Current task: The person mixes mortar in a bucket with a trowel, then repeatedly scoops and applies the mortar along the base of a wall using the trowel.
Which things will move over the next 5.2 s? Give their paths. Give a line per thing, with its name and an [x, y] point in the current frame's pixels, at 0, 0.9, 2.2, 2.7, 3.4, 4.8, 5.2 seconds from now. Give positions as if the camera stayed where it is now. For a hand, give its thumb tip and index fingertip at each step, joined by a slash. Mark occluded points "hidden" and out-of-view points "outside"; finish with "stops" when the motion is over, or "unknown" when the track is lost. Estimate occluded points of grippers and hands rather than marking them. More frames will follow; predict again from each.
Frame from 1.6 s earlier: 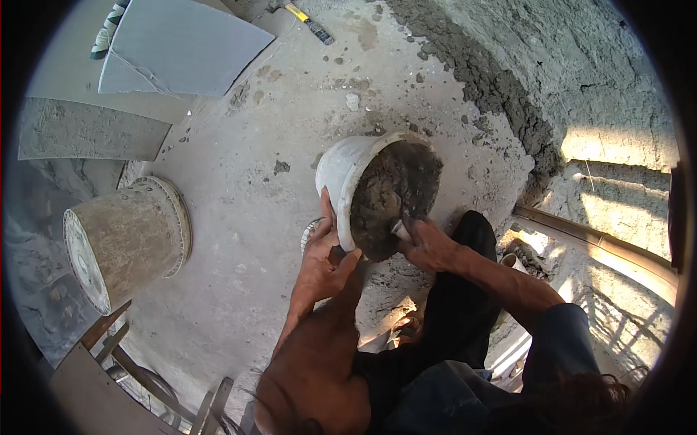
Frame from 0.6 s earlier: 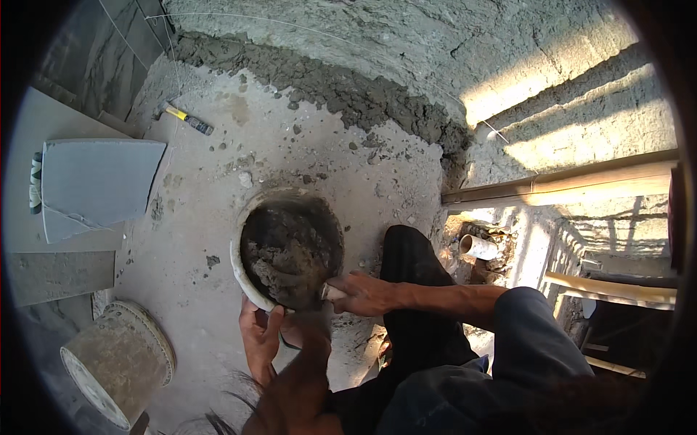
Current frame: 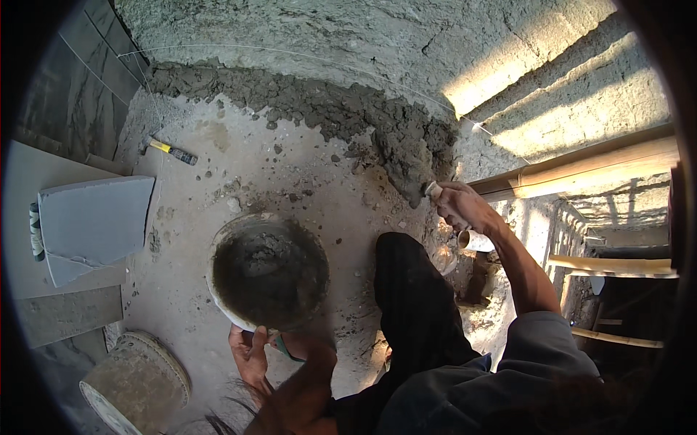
white mortar bucket: [268, 272] [272, 258] [405, 246] [412, 235] [423, 268] [423, 314] [421, 316]
pointed metal trowel: [409, 174] [430, 190] [427, 233] [431, 213] [448, 242] [435, 266] [425, 283]
left hand: [263, 326]/[255, 312] [262, 299]/[254, 286] [392, 277]/[389, 271] [400, 271]/[399, 266] [408, 306]/[411, 298] [433, 334]/[432, 331] [430, 343]/[430, 340]
right hand: [439, 197]/[436, 203] [453, 237]/[458, 225] [446, 255]/[444, 237] [443, 244]/[449, 235] [476, 262]/[474, 248] [461, 274]/[454, 260] [447, 286]/[450, 280]

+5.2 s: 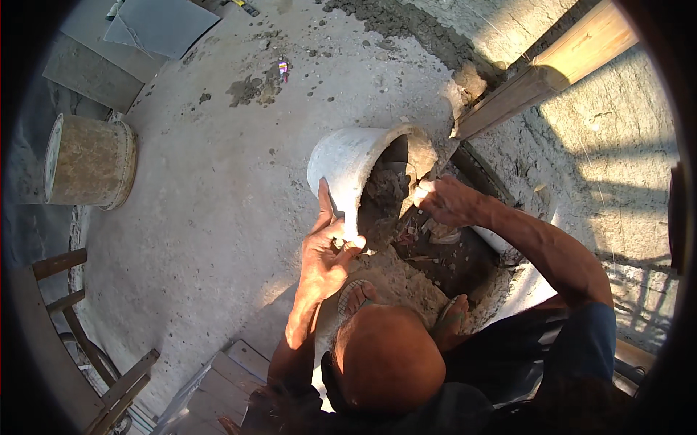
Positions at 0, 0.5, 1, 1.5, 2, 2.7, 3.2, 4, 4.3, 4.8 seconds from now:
white mortar bucket: [368, 183] [368, 175] [360, 161] [339, 154] [327, 156] [361, 154] [382, 170] [356, 190] [353, 180] [371, 164]
pointed metal trowel: [403, 189] [381, 213] [419, 199] [538, 178] [508, 104] [517, 191] [403, 172] [377, 206] [351, 214] [380, 209]
left hand: [364, 242]/[365, 231] [342, 224]/[344, 216] [319, 201]/[320, 192] [291, 185]/[293, 177] [285, 194]/[285, 179] [316, 184]/[317, 183] [357, 210]/[364, 193] [339, 249]/[340, 245] [318, 224]/[318, 223] [341, 209]/[342, 201]
right hand: [428, 208]/[435, 205] [405, 232]/[417, 234] [464, 220]/[464, 232] [552, 206]/[548, 214] [519, 134]/[521, 119] [536, 206]/[540, 192] [417, 198]/[416, 184] [399, 218]/[406, 218] [377, 236]/[373, 229] [421, 223]/[420, 233]

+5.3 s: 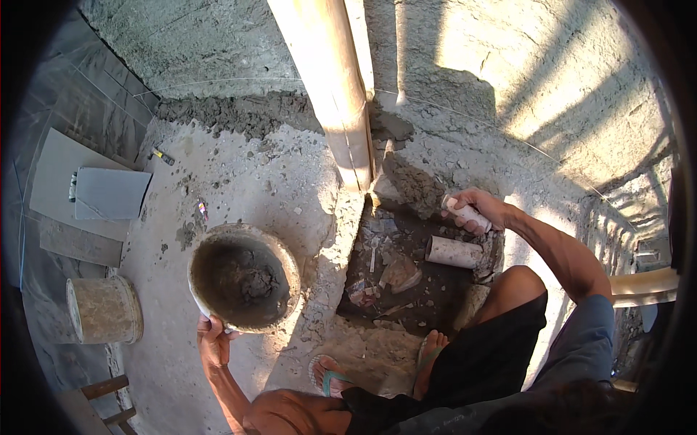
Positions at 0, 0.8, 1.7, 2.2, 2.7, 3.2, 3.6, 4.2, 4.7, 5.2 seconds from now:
white mortar bucket: [245, 277] [242, 269] [248, 297] [255, 294] [256, 299] [248, 290] [228, 281] [205, 311] [181, 341] [173, 356]
pointed metal trowel: [419, 191] [452, 134] [285, 250] [323, 256] [299, 299] [281, 311] [367, 257] [455, 142] [477, 160] [474, 219]
left hand: [214, 315]/[216, 303] [216, 297]/[222, 290] [262, 317]/[261, 307] [290, 320]/[290, 319] [269, 339]/[266, 339] [244, 320]/[246, 317] [206, 321]/[209, 309] [203, 354]/[201, 342] [193, 369]/[194, 364] [212, 359]/[214, 353]
right hand: [454, 203]/[446, 214] [462, 170]/[464, 157] [316, 273]/[293, 248] [333, 276]/[326, 255] [321, 316]/[324, 313] [316, 323]/[320, 328] [411, 266]/[413, 274] [462, 157]/[460, 140] [486, 194]/[490, 178] [475, 248]/[480, 238]

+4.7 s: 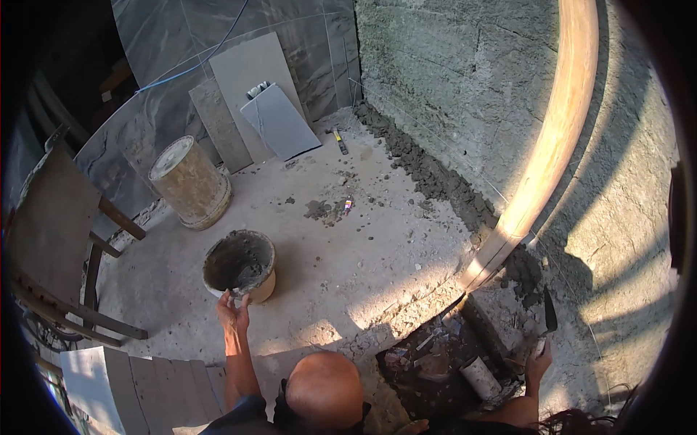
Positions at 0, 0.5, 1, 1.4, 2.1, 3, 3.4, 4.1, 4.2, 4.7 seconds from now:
white mortar bucket: [240, 266] [220, 267] stops
pointed metal trowel: [548, 319] [518, 358] [464, 360] [498, 396] outside outside [226, 391] [142, 406] [148, 422] outside
left hand: [226, 291]/[228, 289] [253, 300]/[258, 298] [328, 313]/[334, 296] [320, 347]/[317, 345] outside unknown
right hand: [536, 347]/[547, 338] [503, 379]/[510, 376] [475, 376]/[480, 374] [503, 415]/[508, 417] unknown

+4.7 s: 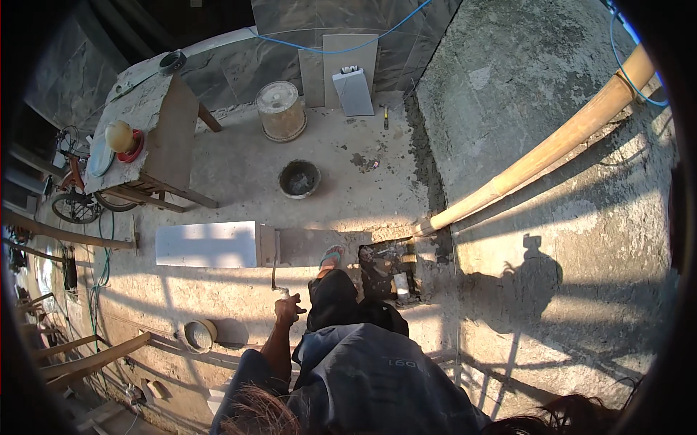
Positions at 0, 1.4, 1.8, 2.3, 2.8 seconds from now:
pointed metal trowel: [276, 279] [239, 304] [237, 289] [252, 265] [331, 250]
left hand: [297, 295]/[299, 301] [260, 316]/[259, 322] [240, 307]/[234, 315] [245, 276]/[237, 286] [313, 259]/[298, 253]
right hand: [420, 343]/[409, 347] [385, 325]/[376, 327] [352, 346]/[348, 348] [336, 340]/[326, 343] [361, 329]/[356, 329]

